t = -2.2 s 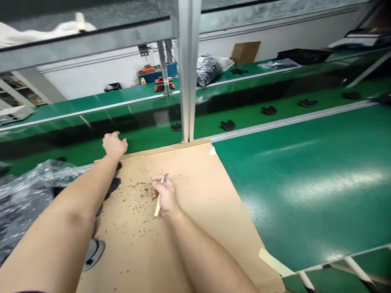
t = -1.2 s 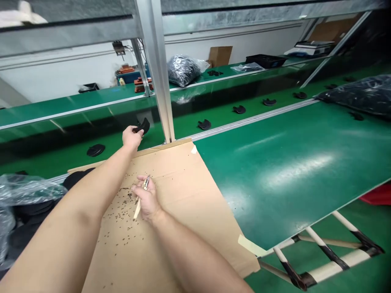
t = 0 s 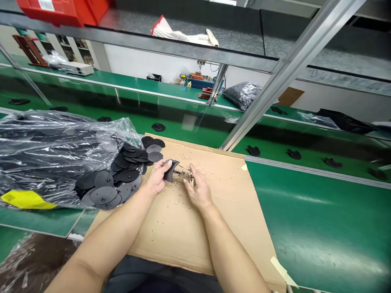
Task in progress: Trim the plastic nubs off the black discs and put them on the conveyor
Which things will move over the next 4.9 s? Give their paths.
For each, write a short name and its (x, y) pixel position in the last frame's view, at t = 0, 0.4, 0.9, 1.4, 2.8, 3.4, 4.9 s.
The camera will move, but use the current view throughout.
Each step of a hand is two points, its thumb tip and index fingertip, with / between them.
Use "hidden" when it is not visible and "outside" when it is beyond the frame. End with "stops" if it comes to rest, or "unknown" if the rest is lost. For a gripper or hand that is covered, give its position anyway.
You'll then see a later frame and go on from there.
cream-handled cutting pliers: (191, 177) (186, 180) (186, 180) (185, 180) (190, 178) (181, 183) (180, 183)
curved black plastic disc part: (170, 170) (172, 170) (172, 170) (174, 170) (175, 168) (180, 174) (181, 174)
left hand: (172, 162)/(169, 159) (173, 161)/(170, 161) (173, 161)/(170, 162) (174, 162)/(171, 163) (172, 162)/(170, 162) (176, 167)/(176, 166) (177, 168)/(177, 168)
right hand: (186, 180)/(188, 165) (184, 182)/(184, 170) (184, 181)/(183, 171) (188, 182)/(184, 171) (187, 181)/(186, 171) (181, 186)/(179, 176) (181, 187)/(178, 176)

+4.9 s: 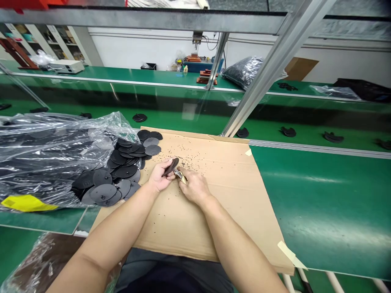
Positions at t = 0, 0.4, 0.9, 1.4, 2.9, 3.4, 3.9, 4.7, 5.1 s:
cream-handled cutting pliers: (180, 175) (181, 176) (181, 176) (181, 176) (199, 155) (184, 144) (168, 132) (200, 165) (197, 166)
curved black plastic disc part: (171, 167) (172, 167) (172, 167) (173, 168) (175, 161) hidden hidden (168, 156) (175, 162)
flat black plastic disc: hidden hidden hidden hidden hidden hidden (156, 132) (179, 161) (187, 163)
right hand: (181, 179)/(177, 168) (183, 179)/(179, 168) (182, 179)/(178, 168) (183, 180)/(178, 169) (190, 155)/(192, 147) (140, 158)/(135, 154) (160, 137)/(158, 132) (191, 163)/(192, 159) (187, 163)/(189, 163)

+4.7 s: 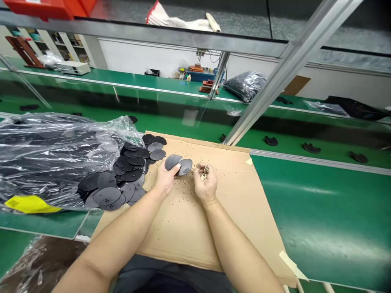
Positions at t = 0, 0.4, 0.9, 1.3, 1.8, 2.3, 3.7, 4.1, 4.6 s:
cream-handled cutting pliers: (205, 173) (202, 173) (199, 174) (198, 176) (199, 174) (201, 175) (197, 181) (198, 184) (203, 183)
curved black plastic disc part: (173, 162) (186, 169) (182, 169) (182, 168) (184, 169) (187, 171) (189, 173) (186, 168) (192, 176)
flat black plastic disc: (185, 167) (196, 171) (194, 169) (193, 171) (194, 171) (197, 172) (190, 173) (189, 172) (193, 178)
left hand: (182, 165)/(175, 157) (189, 171)/(186, 162) (188, 170)/(185, 163) (187, 170)/(183, 162) (187, 171)/(184, 164) (188, 172)/(188, 166) (185, 167)/(189, 171) (185, 171)/(180, 163) (178, 176)/(183, 176)
right hand: (196, 170)/(197, 166) (193, 170)/(194, 170) (191, 171)/(193, 171) (189, 173)/(191, 174) (190, 171)/(192, 172) (190, 173)/(192, 174) (189, 177)/(186, 173) (191, 173)/(189, 169) (195, 175)/(195, 170)

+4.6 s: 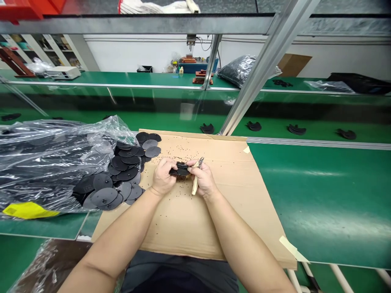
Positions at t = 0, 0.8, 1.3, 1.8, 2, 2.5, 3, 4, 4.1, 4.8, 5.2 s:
cream-handled cutting pliers: (197, 175) (199, 175) (199, 175) (197, 175) (196, 174) (196, 172) (206, 170) (206, 165) (201, 167) (196, 169) (187, 169)
curved black plastic disc part: (180, 169) (175, 166) (171, 168) (172, 167) (174, 169) (176, 169) (156, 128) (136, 124) stops
flat black plastic disc: (181, 171) (175, 168) (171, 169) (172, 168) (175, 170) (176, 171) (156, 128) (136, 124) stops
curved black plastic disc part: (207, 129) (207, 129) (207, 129) (207, 129) (207, 129) (207, 129) (207, 129) (204, 125) (196, 139) (163, 162) (159, 162)
left hand: (172, 171)/(177, 170) (181, 170)/(170, 166) (181, 172)/(170, 167) (179, 170)/(170, 166) (177, 171)/(174, 169) (177, 171)/(176, 169) (163, 126)/(160, 125) (195, 125)/(188, 117) (186, 135)/(180, 132) (171, 161)/(166, 151) (166, 159)/(164, 154)
right hand: (188, 169)/(188, 164) (190, 169)/(187, 160) (189, 172)/(185, 163) (187, 167)/(187, 161) (185, 166)/(188, 162) (186, 164)/(189, 162) (206, 156)/(203, 158) (202, 155)/(203, 153) (195, 159)/(199, 153) (188, 163)/(193, 157) (179, 173)/(183, 156)

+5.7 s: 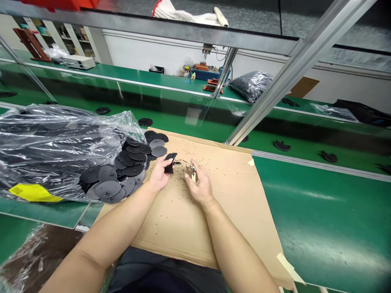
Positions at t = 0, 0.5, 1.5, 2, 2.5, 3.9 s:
right hand: (187, 174)/(190, 160) (183, 177)/(184, 165) (185, 176)/(185, 166) stops

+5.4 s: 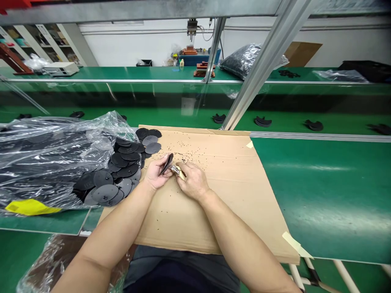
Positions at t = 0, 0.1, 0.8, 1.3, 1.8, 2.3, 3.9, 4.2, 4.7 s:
cream-handled cutting pliers: (178, 171) (178, 171) (178, 171) (178, 171) (184, 167) (188, 166) (161, 140) (193, 159) (180, 169)
curved black plastic disc part: (166, 164) (167, 164) (166, 164) (168, 165) (159, 161) (166, 159) hidden (167, 156) (170, 158)
flat black plastic disc: hidden hidden hidden hidden hidden hidden (157, 139) (187, 154) (180, 158)
left hand: (170, 156)/(171, 156) (170, 156)/(172, 156) (170, 157)/(171, 156) (171, 157)/(170, 157) (164, 156)/(166, 155) (164, 153)/(164, 154) unknown
right hand: (179, 174)/(175, 165) (179, 174)/(175, 165) (181, 175)/(176, 166) (183, 176)/(178, 170) (183, 171)/(180, 161) (187, 168)/(183, 160) (160, 142)/(156, 137) (187, 156)/(188, 151) (183, 168)/(174, 163)

